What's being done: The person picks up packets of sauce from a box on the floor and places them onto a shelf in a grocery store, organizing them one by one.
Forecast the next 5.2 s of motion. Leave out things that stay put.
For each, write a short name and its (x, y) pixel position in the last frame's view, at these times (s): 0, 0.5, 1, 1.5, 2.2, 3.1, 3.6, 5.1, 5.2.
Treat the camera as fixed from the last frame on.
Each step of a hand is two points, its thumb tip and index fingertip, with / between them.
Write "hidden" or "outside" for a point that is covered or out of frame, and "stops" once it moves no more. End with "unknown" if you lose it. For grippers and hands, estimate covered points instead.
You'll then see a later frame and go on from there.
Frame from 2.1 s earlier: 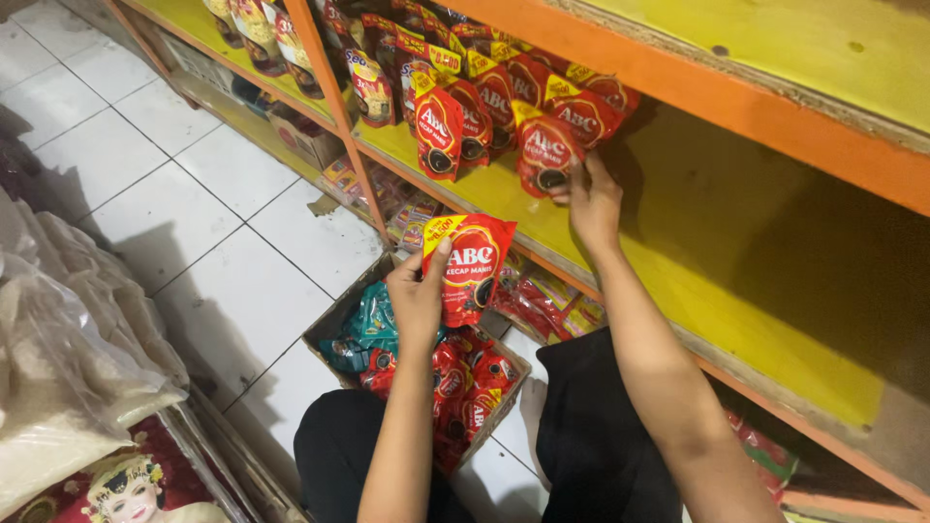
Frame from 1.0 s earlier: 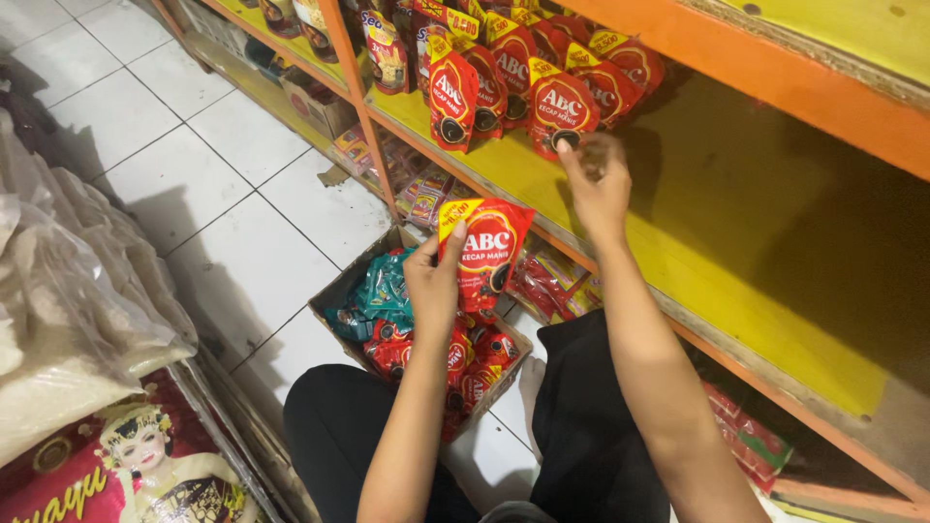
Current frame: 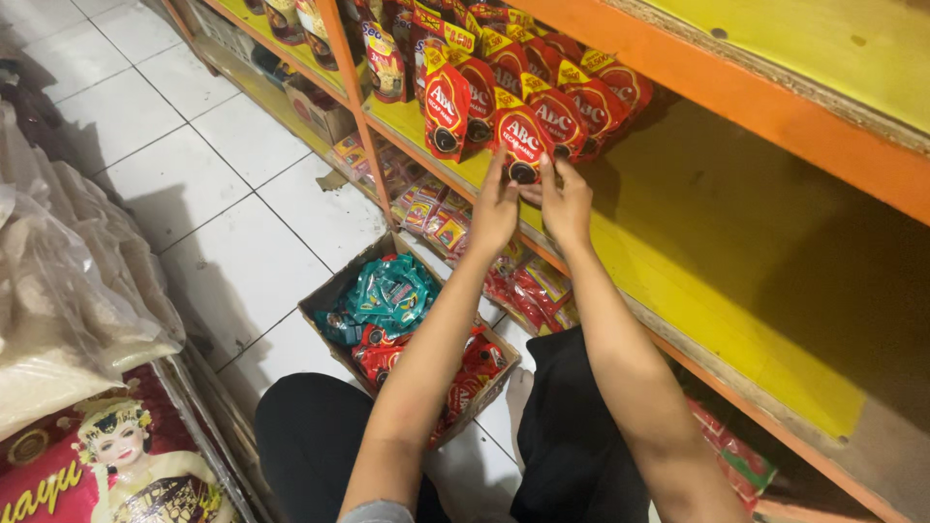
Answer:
large red ABC sauce pouch: (520, 141) (521, 163) stops
large red ABC sauce pouch: hidden hidden hidden hidden (404, 346) (382, 312) (382, 297) (396, 320) (376, 320)
left hand: (515, 182)/(501, 142) (486, 196)/(479, 167) (387, 341)/(383, 322) (369, 342)/(361, 323) (372, 334)/(371, 318) (361, 318)/(357, 312) (387, 327)/(376, 309) (379, 327)/(385, 322) (357, 327)/(365, 322)
right hand: (545, 157)/(534, 158) (552, 164)/(566, 156) (436, 286)/(434, 276) (442, 389)/(415, 351) (445, 386)/(430, 384) (419, 293)/(409, 293) (418, 290)/(411, 292) (424, 300)/(423, 284) (441, 289)/(440, 275)

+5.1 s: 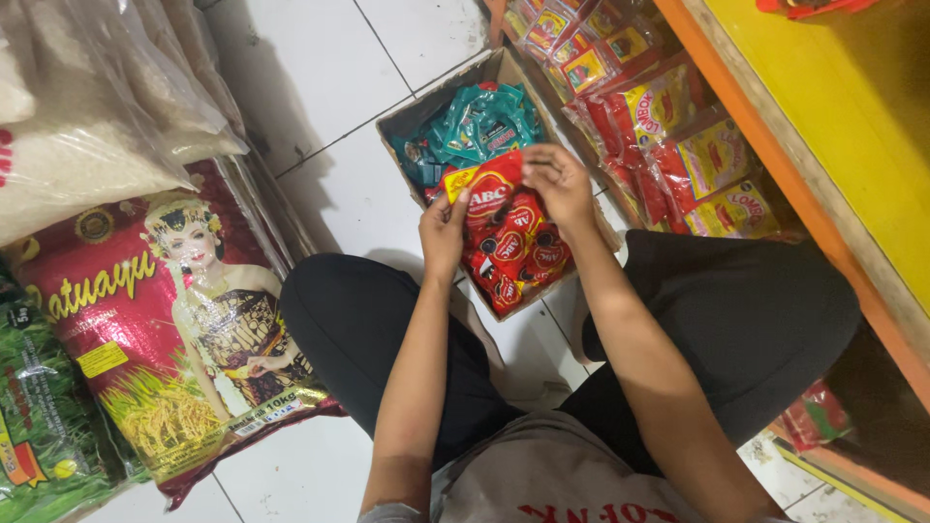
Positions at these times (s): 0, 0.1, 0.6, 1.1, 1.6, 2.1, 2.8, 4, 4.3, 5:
large red ABC sauce pouch: (487, 189) (460, 183) (423, 173) (411, 168) (419, 167) (415, 169) (414, 164) (422, 160) (424, 162) (426, 168)
large red ABC sauce pouch: hidden hidden hidden hidden hidden (504, 115) (504, 115) (501, 126) (504, 128) (544, 126)
bunch of teal sachets: (480, 125) (480, 125) (476, 112) (475, 116) (478, 118) (464, 108) (462, 96) (460, 134) (463, 162) (463, 162)
left hand: (465, 193)/(471, 187) (439, 187)/(446, 182) (403, 188)/(415, 177) (392, 184)/(408, 177) (398, 184)/(412, 176) (393, 185)/(404, 176) (395, 181)/(407, 173) (400, 179)/(412, 168) stops
right hand: (527, 172)/(529, 151) (545, 162)/(549, 143) (495, 199)/(490, 133) (471, 225)/(456, 180) (490, 166)/(522, 117) (481, 165)/(481, 134) (461, 159)/(496, 126) (477, 168)/(503, 148) (477, 166)/(499, 138) (556, 119)/(551, 101)

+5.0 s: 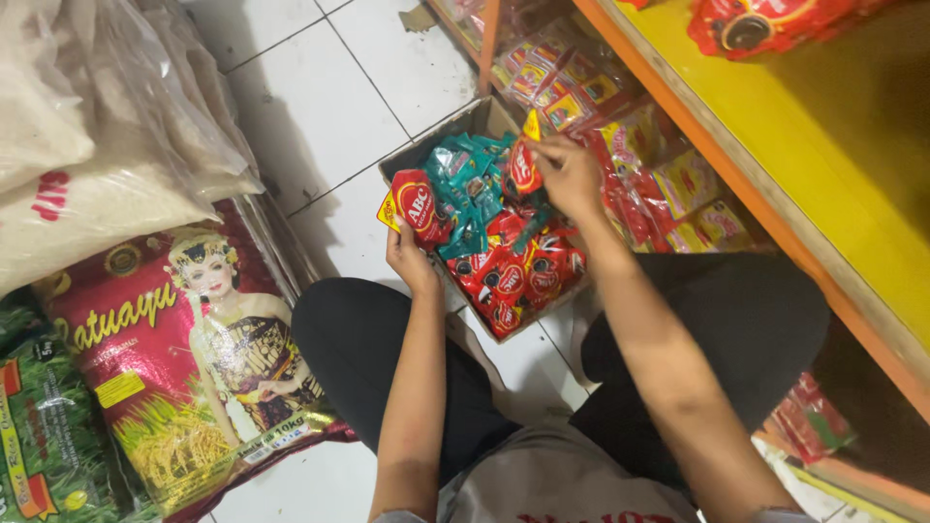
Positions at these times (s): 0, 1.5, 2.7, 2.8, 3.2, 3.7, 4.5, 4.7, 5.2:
large red ABC sauce pouch: (417, 206) (547, 219) (559, 211) (572, 194) (642, 128) (719, 20) hidden hidden hidden
large red ABC sauce pouch: (523, 164) outside (730, 17) (731, 18) (722, 10) stops
single teal sachet: hidden (545, 279) (545, 279) (545, 279) (545, 279) (545, 279) (545, 279) (545, 279) (520, 257)
left hand: (396, 216)/(409, 206) (516, 214)/(525, 207) (524, 202)/(534, 201) (536, 185)/(546, 183) (579, 94)/(589, 76) (662, 85)/outside (506, 208)/(481, 156) (446, 255)/(423, 220) (464, 279)/(450, 231)
right hand: (535, 157)/(529, 142) (695, 68)/(666, 14) (724, 67)/(770, 50) (722, 68)/(764, 53) (673, 158)/(681, 91) (706, 61)/(698, 79) (582, 165)/(619, 163) (515, 210)/(516, 200) (531, 263)/(533, 230)

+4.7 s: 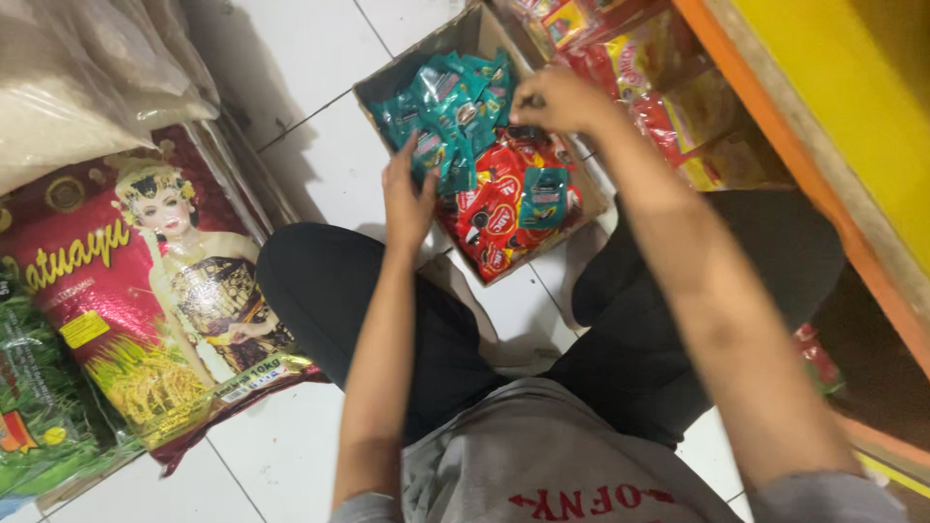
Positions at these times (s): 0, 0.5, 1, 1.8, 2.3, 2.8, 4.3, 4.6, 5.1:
small red ABC sauce pouch: hidden hidden hidden hidden hidden (517, 170) (560, 224) (568, 218) (631, 155)
small red ABC sauce pouch: hidden hidden hidden hidden hidden hidden (503, 199) (507, 188) (570, 137)
single teal sachet: (542, 198) (520, 181) (543, 222) stops
left hand: (438, 172)/(413, 131) (459, 203)/(444, 149) (442, 178)/(431, 143) (431, 168)/(409, 145) (430, 171)/(413, 146) (432, 169)/(418, 145) (493, 215)/(488, 192) (503, 214)/(495, 183) (574, 101)/(581, 105)
right hand: (513, 124)/(515, 113) (530, 189)/(534, 155) (500, 190)/(506, 157) (461, 221)/(480, 176) (487, 204)/(488, 173) (512, 169)/(519, 155) (521, 181)/(526, 161) (521, 158)/(524, 138) (631, 54)/(622, 52)

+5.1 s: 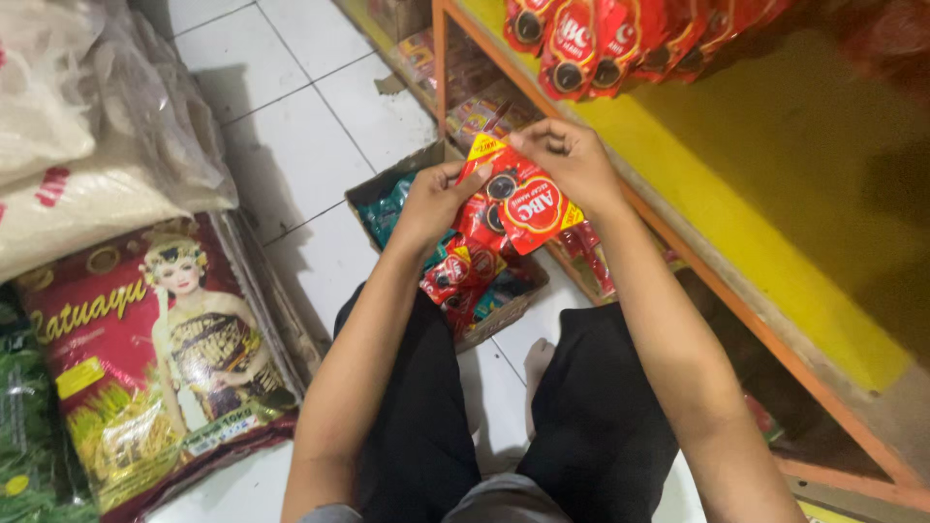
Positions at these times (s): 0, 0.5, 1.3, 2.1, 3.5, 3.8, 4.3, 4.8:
small red ABC sauce pouch: (532, 208) (594, 132) (593, 77) (633, 142) (629, 137) (627, 111) (704, 61) (717, 53)
small red ABC sauce pouch: hidden (555, 95) (515, 87) (553, 150) (553, 145) (546, 131) (603, 132) (608, 141)
small red ABC sauce pouch: (487, 196) (512, 147) (501, 148) (547, 201) (543, 202) (548, 178) (565, 160) (568, 169)
left hand: (485, 171)/(496, 177) (504, 137)/(509, 121) (478, 139)/(490, 131) (558, 166)/(561, 171) (556, 160)/(552, 167) (544, 146)/(545, 150) (556, 140)/(556, 151) (559, 148)/(560, 165)
right hand: (516, 139)/(514, 141) (591, 106)/(579, 90) (598, 86)/(581, 103) (583, 113)/(609, 117) (604, 104)/(604, 112) (621, 130)/(619, 147) (660, 107)/(686, 89) (687, 97)/(708, 83)

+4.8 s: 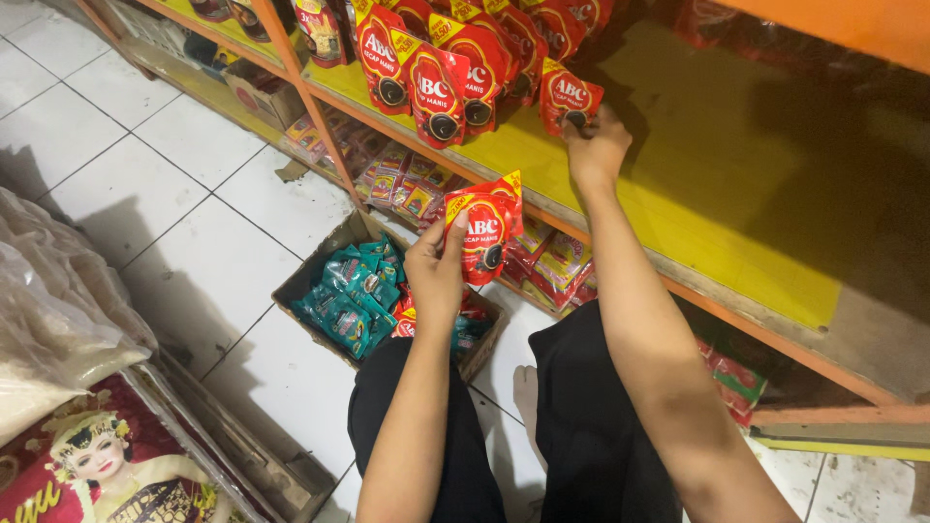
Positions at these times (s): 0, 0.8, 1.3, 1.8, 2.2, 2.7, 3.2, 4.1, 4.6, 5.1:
small red ABC sauce pouch: (570, 99) (561, 122) (561, 122) (561, 122) (561, 122) (561, 122) (561, 122) (561, 122) (561, 122) hidden
small red ABC sauce pouch: (504, 200) (487, 199) (545, 146) (543, 145) (548, 141) (564, 109) (564, 93) (564, 93) (564, 93) hidden
small red ABC sauce pouch: (478, 234) (459, 237) (453, 235) (461, 236) (459, 236) (465, 237) (460, 232) (550, 116) (555, 101) hidden
left hand: (463, 219)/(470, 232) (433, 222)/(446, 214) (429, 219)/(448, 230) (439, 223)/(453, 222) (435, 222)/(451, 221) (443, 224)/(459, 226) (436, 221)/(448, 214) (421, 216)/(450, 207) (424, 221)/(450, 213) (364, 272)/(364, 260)
right hand: (568, 125)/(581, 108) (497, 199)/(497, 205) (546, 135)/(557, 116) (531, 158)/(545, 141) (539, 160)/(555, 142) (558, 129)/(577, 121) (535, 154)/(549, 135) (540, 139)/(555, 127) (544, 131)/(569, 113) (458, 257)/(465, 220)

